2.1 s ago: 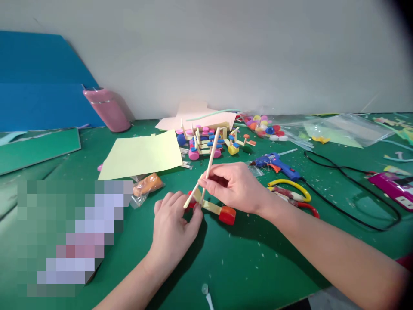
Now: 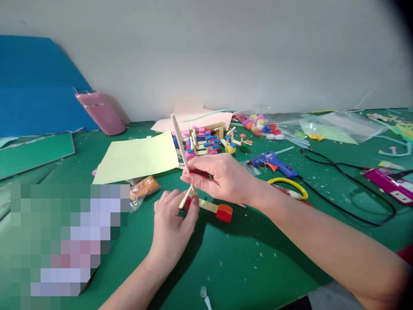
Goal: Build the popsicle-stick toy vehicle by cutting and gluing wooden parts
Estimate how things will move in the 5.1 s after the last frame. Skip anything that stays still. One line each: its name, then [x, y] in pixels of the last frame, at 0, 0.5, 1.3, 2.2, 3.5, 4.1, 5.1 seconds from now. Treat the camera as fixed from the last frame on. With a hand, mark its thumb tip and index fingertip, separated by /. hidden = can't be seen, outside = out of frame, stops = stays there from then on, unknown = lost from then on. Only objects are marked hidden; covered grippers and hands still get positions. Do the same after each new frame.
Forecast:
long wooden dowel: [181, 151] [180, 150] [185, 151] [239, 174] [231, 169] [235, 166] [224, 181]
red and yellow scissors: [288, 189] [288, 189] [288, 189] [288, 189] [280, 197] [288, 225] [288, 214]
left hand: [195, 198]/[194, 213] [195, 199]/[195, 212] [195, 200]/[195, 199] [221, 220]/[228, 222] [217, 208]/[224, 222] [217, 208]/[229, 219] [220, 209]/[228, 217]
right hand: [184, 178]/[201, 186] [184, 177]/[199, 186] [185, 176]/[206, 186] [233, 179]/[228, 191] [290, 204]/[278, 186] [288, 249]/[280, 208] [245, 202]/[242, 206]

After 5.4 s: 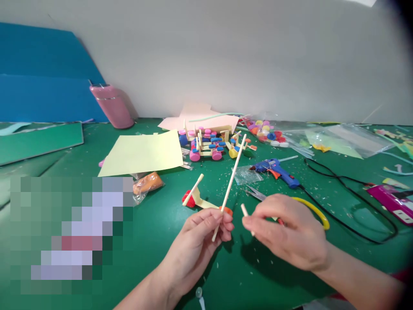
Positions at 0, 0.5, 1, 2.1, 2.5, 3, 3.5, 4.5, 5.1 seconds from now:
long wooden dowel: [229, 187] [230, 182] [227, 183] [223, 185] [221, 184] [220, 185] [220, 184] [226, 184] [242, 182]
short wooden dowel piece: [247, 219] [222, 221] [219, 230] [214, 232] [214, 231] [214, 231] [214, 232] [215, 237] [214, 220]
left hand: [224, 214]/[231, 219] [226, 215]/[228, 220] [224, 215]/[229, 221] [220, 214]/[226, 221] [220, 212]/[225, 218] [221, 214]/[226, 218] [220, 214]/[226, 221] [224, 216]/[230, 224] [230, 222]/[235, 224]
right hand: [251, 222]/[244, 223] [230, 236]/[216, 235] [219, 242]/[222, 216] [215, 244]/[216, 216] [218, 242]/[220, 216] [218, 238]/[217, 217] [219, 237]/[218, 218] [232, 215]/[227, 205] [228, 222]/[223, 219]

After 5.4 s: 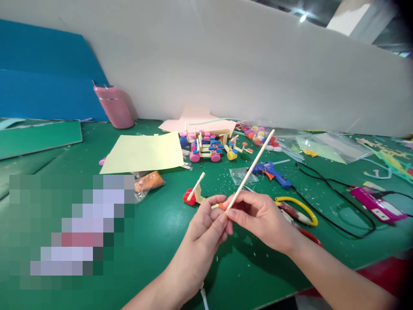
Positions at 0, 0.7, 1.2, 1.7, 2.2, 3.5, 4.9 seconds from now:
long wooden dowel: [247, 177] [242, 177] [234, 178] [231, 177] [229, 178] [238, 166] [224, 172]
short wooden dowel piece: [216, 206] [229, 222] [228, 220] [227, 221] [226, 220] hidden [219, 214]
left hand: [229, 211]/[229, 201] [232, 213]/[242, 225] [231, 212]/[242, 224] [232, 213]/[240, 225] [232, 213]/[241, 228] [234, 215]/[239, 221] [224, 204]/[232, 209]
right hand: [228, 212]/[222, 212] [231, 206]/[226, 202] [231, 205]/[230, 174] [230, 204]/[228, 177] [229, 204]/[227, 179] [226, 209]/[231, 217] [290, 223]/[286, 208]

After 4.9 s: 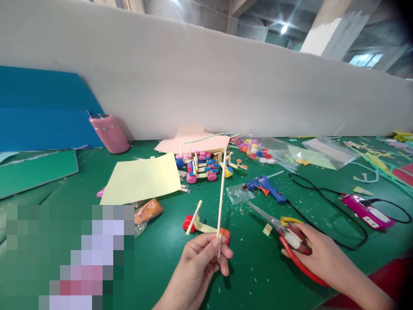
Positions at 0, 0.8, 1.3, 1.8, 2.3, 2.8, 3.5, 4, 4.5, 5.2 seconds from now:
long wooden dowel: [221, 202] [222, 198] [222, 196] [224, 195] [225, 194] [231, 195] [239, 200] [237, 200] [227, 189] [261, 186]
red and yellow scissors: [288, 238] [262, 267] [258, 267] [258, 273] [258, 264] [266, 264] [269, 268] [269, 263] [284, 250] [287, 263]
short wooden dowel piece: [219, 248] [217, 251] hidden hidden hidden [216, 237] [218, 240] [219, 237] hidden hidden
left hand: [223, 237]/[231, 242] [222, 240]/[229, 242] [222, 240]/[230, 242] [222, 239]/[230, 257] [220, 240]/[226, 261] [221, 237]/[228, 249] [221, 241]/[228, 253] [223, 241]/[229, 250] [226, 235]/[235, 241] [250, 231]/[255, 227]
right hand: [288, 244]/[284, 227] [267, 309]/[256, 244] [256, 289]/[249, 249] [250, 283]/[244, 270] [257, 275]/[250, 253] [261, 267]/[251, 274] [264, 280]/[254, 274] [273, 292]/[256, 267] [282, 254]/[264, 250] [302, 276]/[269, 266]

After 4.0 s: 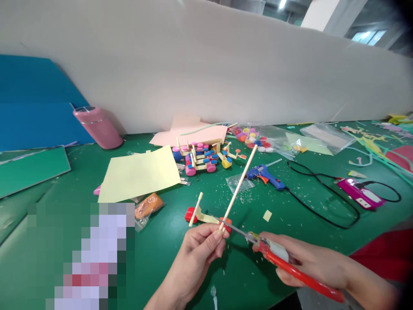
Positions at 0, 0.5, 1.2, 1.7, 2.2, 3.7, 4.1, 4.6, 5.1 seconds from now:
long wooden dowel: [237, 190] [228, 180] [262, 175] [237, 185] [243, 189] [262, 199] [259, 197] [260, 193] [262, 193]
red and yellow scissors: [270, 247] [284, 234] [288, 246] [285, 251] [281, 249] [286, 263] [282, 260] [283, 252] [284, 253]
left hand: [225, 230]/[231, 238] [228, 225]/[238, 230] [252, 220]/[257, 216] [236, 223]/[242, 231] [238, 225]/[243, 234] [250, 237]/[250, 256] [247, 229]/[250, 244] [250, 222]/[250, 231] [251, 225]/[251, 230]
right hand: [274, 273]/[258, 252] [282, 238]/[264, 236] [302, 258]/[269, 249] [283, 277]/[268, 242] [281, 273]/[270, 254] [292, 298]/[273, 270] [286, 285]/[281, 275] [287, 288]/[268, 256] [290, 287]/[269, 253]

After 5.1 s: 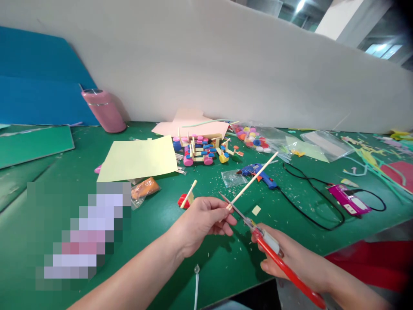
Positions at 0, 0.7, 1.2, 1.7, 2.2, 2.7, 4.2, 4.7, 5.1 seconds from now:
long wooden dowel: [250, 183] [249, 184] [251, 185] [253, 190] [252, 189] [250, 189] [253, 176] [253, 178] [253, 181]
red and yellow scissors: [265, 241] [264, 241] [265, 241] [262, 251] [261, 236] [256, 253] [250, 229] hidden hidden
left hand: [236, 211]/[236, 216] [236, 210]/[235, 217] [237, 210]/[238, 220] [233, 218]/[231, 241] [185, 232]/[190, 234] [217, 235]/[221, 224] [231, 197]/[233, 213] unknown
right hand: [265, 270]/[251, 241] [264, 273]/[249, 239] [259, 255]/[250, 245] [265, 279]/[246, 250] [262, 264]/[254, 247] [257, 286]/[242, 259] [242, 237]/[234, 230] unknown

